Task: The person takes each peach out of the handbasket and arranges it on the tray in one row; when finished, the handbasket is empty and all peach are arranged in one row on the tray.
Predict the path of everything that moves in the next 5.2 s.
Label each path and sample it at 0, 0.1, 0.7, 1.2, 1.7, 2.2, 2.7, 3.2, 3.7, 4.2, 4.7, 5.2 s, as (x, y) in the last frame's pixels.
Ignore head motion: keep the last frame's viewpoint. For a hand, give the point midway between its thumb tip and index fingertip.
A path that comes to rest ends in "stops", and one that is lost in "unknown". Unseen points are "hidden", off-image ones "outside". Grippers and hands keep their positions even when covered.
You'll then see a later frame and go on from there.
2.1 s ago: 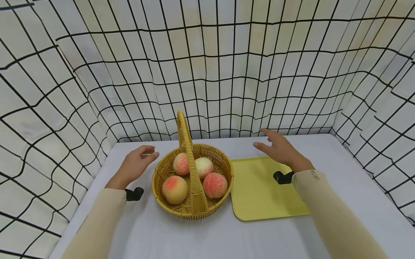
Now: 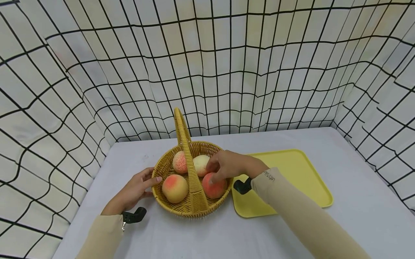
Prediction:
red-pink speckled peach: (214, 185) (213, 186) (212, 189) (211, 190) (210, 190) (209, 188) (208, 184) (209, 179) (212, 174) (213, 171) (213, 169) (218, 165)
right hand: (201, 177) (199, 180) (197, 187) (195, 191) (195, 192) (193, 189) (193, 183) (197, 176) (200, 170) (201, 167) (202, 165) (207, 162)

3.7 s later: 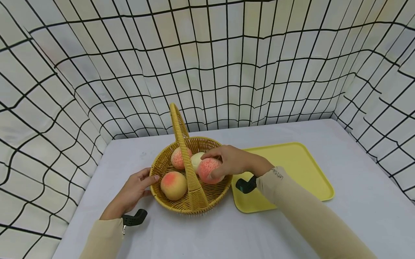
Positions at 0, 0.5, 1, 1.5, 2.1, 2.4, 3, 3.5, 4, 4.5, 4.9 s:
red-pink speckled peach: (211, 170) (212, 168) (212, 166) (217, 162) (224, 157) (228, 153) (234, 152) (237, 153) (238, 155) (239, 157) (239, 160)
right hand: (198, 167) (199, 164) (200, 162) (205, 159) (213, 153) (218, 149) (225, 148) (227, 148) (228, 151) (229, 152) (229, 155)

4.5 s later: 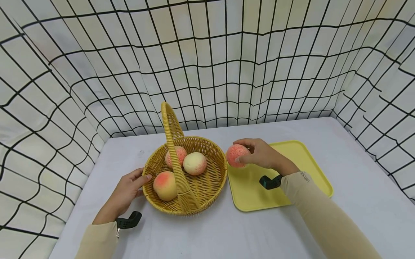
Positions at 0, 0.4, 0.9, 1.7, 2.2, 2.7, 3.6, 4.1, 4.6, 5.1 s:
red-pink speckled peach: (238, 156) (237, 159) (238, 161) (238, 163) stops
right hand: (228, 151) (227, 154) (227, 156) (226, 158) (226, 158) (226, 159) stops

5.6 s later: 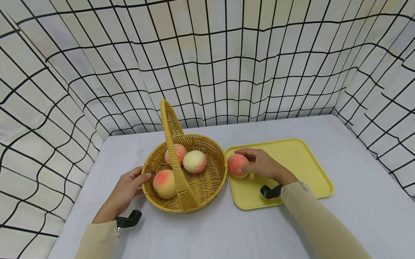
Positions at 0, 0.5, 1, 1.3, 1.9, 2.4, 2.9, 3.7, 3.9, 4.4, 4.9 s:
right hand: (228, 161) (228, 161) (229, 161) (229, 161) (231, 158) (225, 142) (198, 141) (181, 159) (181, 163) (180, 165) (180, 159)

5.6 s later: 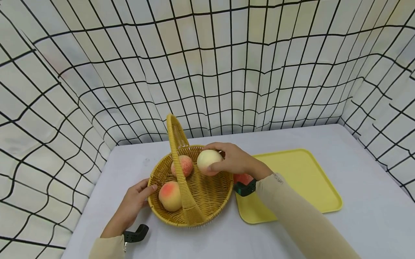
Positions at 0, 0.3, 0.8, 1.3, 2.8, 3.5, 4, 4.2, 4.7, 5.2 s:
pale cream peach: (209, 162) (219, 159) (234, 156) (252, 155) (265, 167) (266, 170) stops
right hand: (198, 159) (209, 155) (224, 152) (242, 151) (255, 162) (257, 166) stops

